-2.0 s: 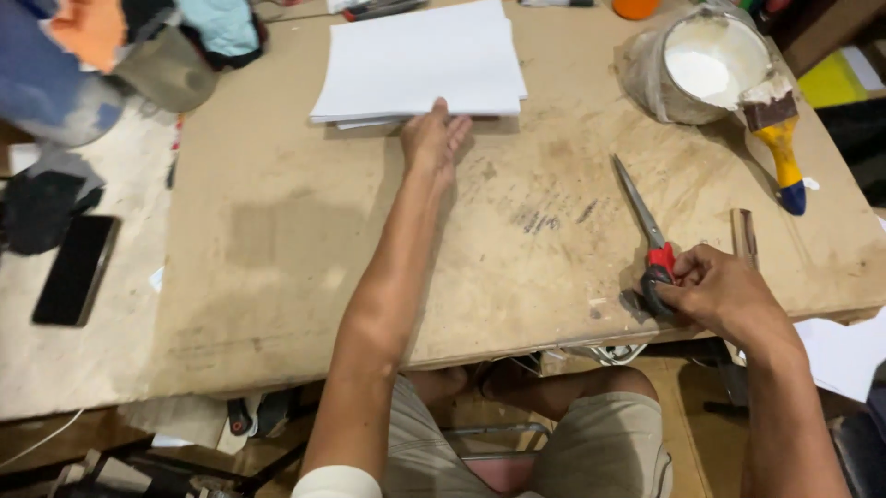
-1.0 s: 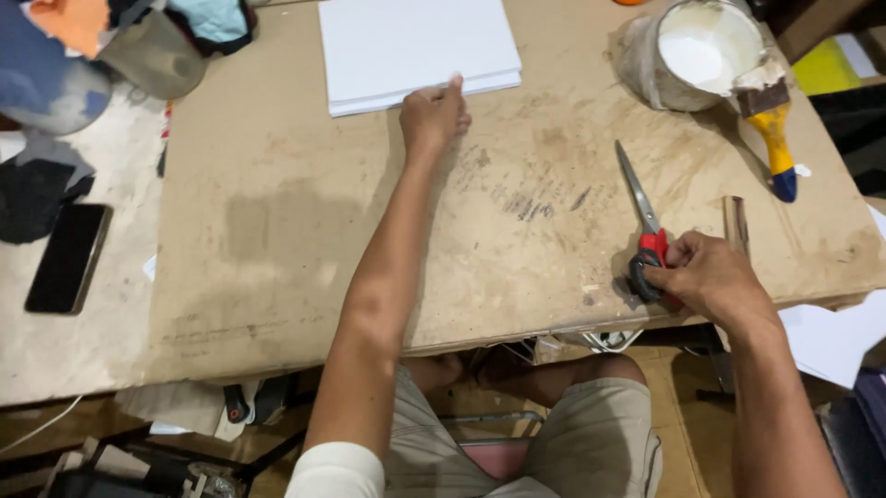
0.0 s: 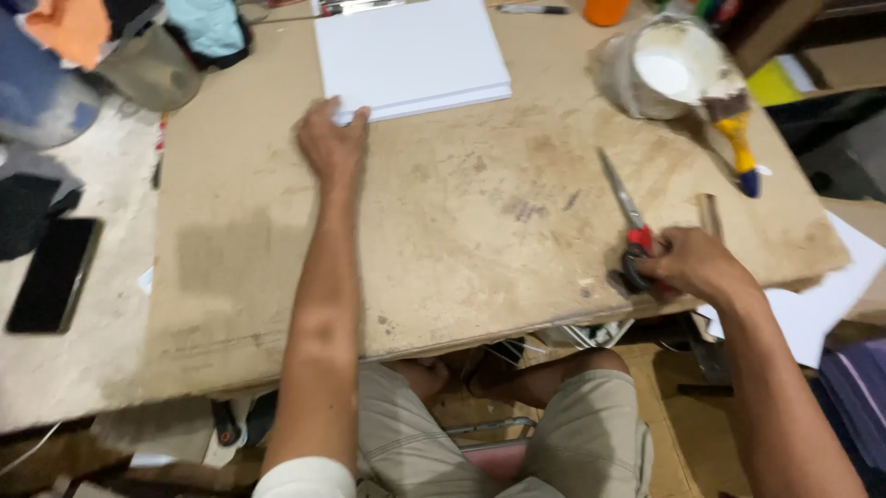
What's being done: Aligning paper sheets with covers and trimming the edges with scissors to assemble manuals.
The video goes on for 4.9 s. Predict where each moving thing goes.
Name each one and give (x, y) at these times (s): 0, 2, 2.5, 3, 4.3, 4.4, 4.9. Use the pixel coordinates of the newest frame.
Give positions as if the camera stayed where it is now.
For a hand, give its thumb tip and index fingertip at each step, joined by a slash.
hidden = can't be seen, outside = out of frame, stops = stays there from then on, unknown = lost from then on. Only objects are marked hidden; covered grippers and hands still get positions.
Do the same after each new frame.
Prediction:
training manual cover with orange corners: hidden hidden (560, 211) (418, 273) hidden hidden hidden
white paper sheet: (803, 307) (803, 307) (803, 307) (803, 307) (768, 311) (769, 312) (777, 313)
left hand: (364, 111)/(339, 102) (314, 292)/(311, 276) (308, 315)/(297, 284) (370, 353)/(361, 321) unknown

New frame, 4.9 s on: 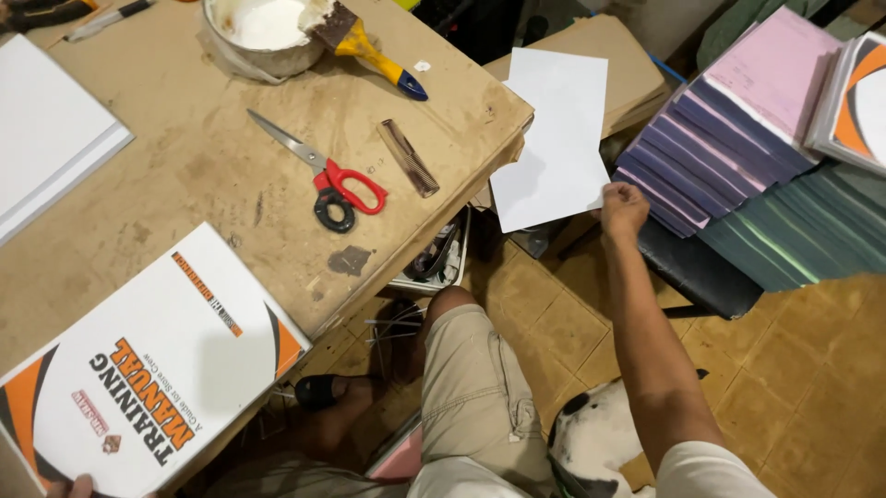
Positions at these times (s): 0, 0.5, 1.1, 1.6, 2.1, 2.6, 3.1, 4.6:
folded white paper sheet: hidden (513, 238) (488, 366) (485, 370) (407, 385) (332, 484) outside (217, 428)
white paper sheet: (550, 173) (511, 242) (480, 391) (493, 470) (640, 284) (587, 131) (450, 313) (450, 313)
right hand: (608, 188)/(606, 188) (558, 283)/(553, 265) (500, 485)/(507, 472) (523, 461)/(507, 420) (689, 268)/(672, 257) (647, 158)/(645, 162) (401, 382)/(396, 357) outside/(340, 421)

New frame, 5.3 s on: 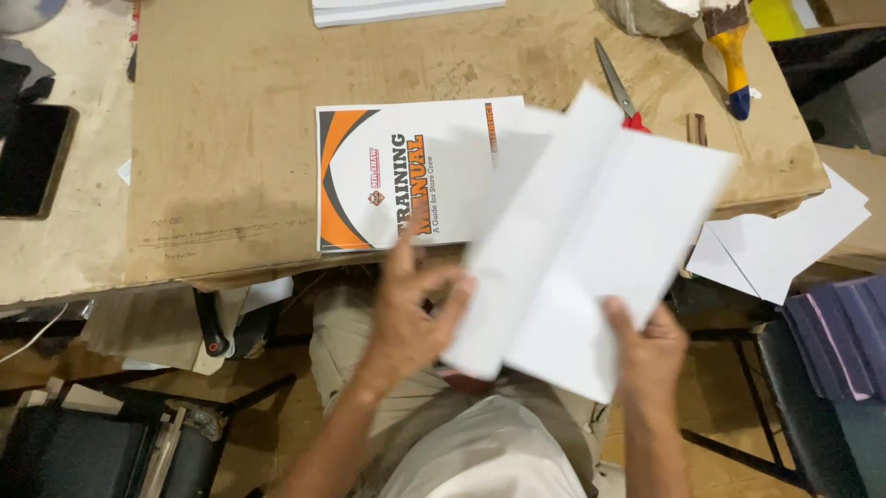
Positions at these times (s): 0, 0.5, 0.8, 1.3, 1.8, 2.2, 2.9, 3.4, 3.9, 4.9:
folded white paper sheet: (519, 221) (461, 117) (487, 185) (461, 111) (462, 139) (463, 128) (447, 167) (443, 165) stops
folded white paper sheet: (630, 249) (708, 243) (653, 226) (559, 198) (469, 100) (473, 112) (452, 147) (448, 151) (449, 147) (440, 156)
left hand: (467, 282)/(474, 283) (238, 56)/(254, 75) (449, 110)/(451, 134) (466, 143)/(418, 119) (430, 185)/(419, 168) (363, 195)/(347, 194) (346, 212)/(321, 197) (364, 265)/(330, 244) (334, 240)/(306, 218) (344, 253)/(330, 229)
right hand: (609, 301)/(615, 291) (742, 305)/(743, 306) unknown

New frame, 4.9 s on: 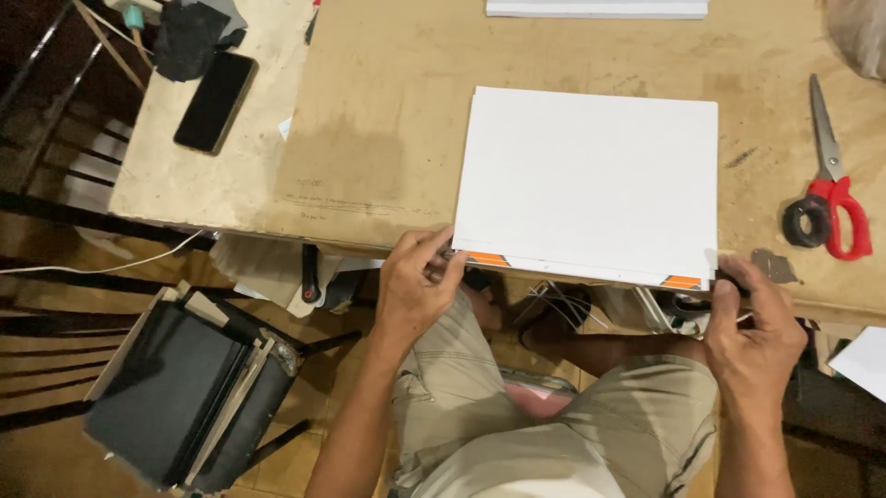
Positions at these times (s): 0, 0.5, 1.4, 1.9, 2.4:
left hand: (463, 256)/(455, 228) (465, 261)/(457, 233) (465, 278)/(453, 244) stops
right hand: (727, 285)/(728, 261) (734, 293)/(731, 265) (731, 294)/(734, 277) stops

